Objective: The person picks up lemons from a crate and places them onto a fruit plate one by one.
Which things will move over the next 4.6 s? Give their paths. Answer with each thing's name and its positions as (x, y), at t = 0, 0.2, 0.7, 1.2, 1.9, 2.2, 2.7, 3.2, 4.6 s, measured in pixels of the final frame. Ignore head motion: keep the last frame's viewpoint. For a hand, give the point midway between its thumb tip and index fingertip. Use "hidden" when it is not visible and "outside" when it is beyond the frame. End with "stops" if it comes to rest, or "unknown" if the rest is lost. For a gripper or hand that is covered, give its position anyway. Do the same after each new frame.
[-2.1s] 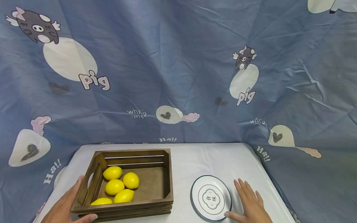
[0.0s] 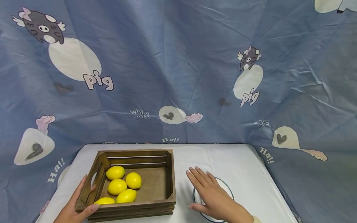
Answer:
right hand: (184, 189) (182, 185) (173, 180) (164, 178) (155, 174) (152, 174) (146, 174) (139, 176) (127, 174)

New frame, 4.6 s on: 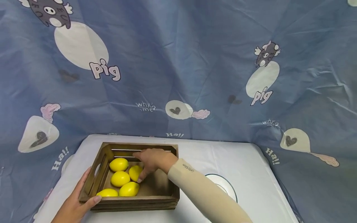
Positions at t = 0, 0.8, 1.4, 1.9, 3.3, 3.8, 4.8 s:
right hand: (131, 168) (130, 173) (129, 175) (132, 177) (140, 181) (136, 180) (132, 179)

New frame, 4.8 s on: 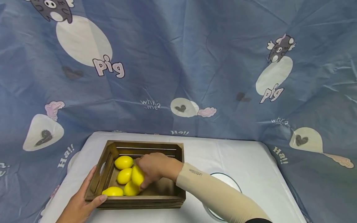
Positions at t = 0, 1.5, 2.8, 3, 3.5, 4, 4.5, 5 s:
yellow lemon: (138, 175) (163, 183) (204, 187) (214, 189) (227, 191) (232, 192) stops
right hand: (137, 179) (159, 185) (198, 187) (207, 188) (220, 191) (226, 192) (227, 194) (229, 194)

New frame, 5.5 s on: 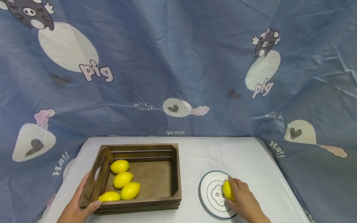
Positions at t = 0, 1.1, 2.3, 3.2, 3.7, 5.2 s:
right hand: (222, 189) (219, 185) (210, 180) (178, 174) (164, 174) (123, 187)

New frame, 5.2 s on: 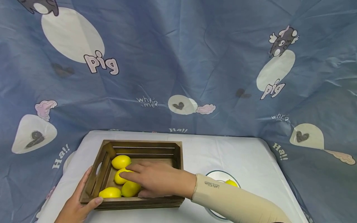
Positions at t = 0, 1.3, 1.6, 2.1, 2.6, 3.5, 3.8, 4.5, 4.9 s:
yellow lemon: (131, 189) (131, 189) (131, 189) (131, 189) (130, 190) (138, 189) (140, 189) (143, 185) (143, 177)
right hand: (126, 185) (116, 190) (117, 190) (116, 185) (119, 185) (137, 191) (140, 191) (137, 189) (141, 179)

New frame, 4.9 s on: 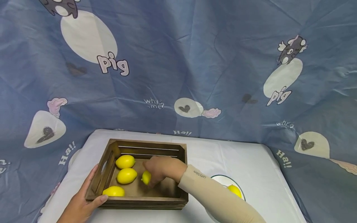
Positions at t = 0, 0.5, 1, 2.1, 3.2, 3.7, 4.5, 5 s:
yellow lemon: (148, 178) (151, 175) (150, 178) (165, 186) (195, 193) (207, 192) (220, 189) (223, 189)
right hand: (146, 179) (147, 178) (145, 179) (158, 187) (187, 193) (199, 192) (213, 187) (216, 186)

